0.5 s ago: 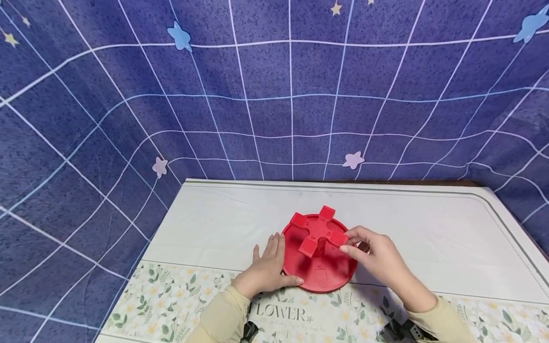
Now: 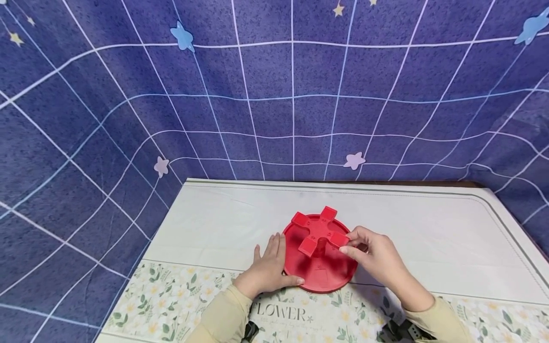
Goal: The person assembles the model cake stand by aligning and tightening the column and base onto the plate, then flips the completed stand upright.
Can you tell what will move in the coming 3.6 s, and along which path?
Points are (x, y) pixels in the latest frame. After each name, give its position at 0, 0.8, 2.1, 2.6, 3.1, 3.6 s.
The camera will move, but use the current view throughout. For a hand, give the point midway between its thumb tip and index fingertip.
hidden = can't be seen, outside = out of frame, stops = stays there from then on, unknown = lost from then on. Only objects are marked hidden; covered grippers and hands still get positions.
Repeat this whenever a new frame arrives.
red plastic cake stand: (320, 250) (320, 249) (320, 250) (322, 245) (323, 241) (325, 232)
right hand: (337, 248) (337, 248) (342, 256) (348, 250) (354, 247) (362, 240)

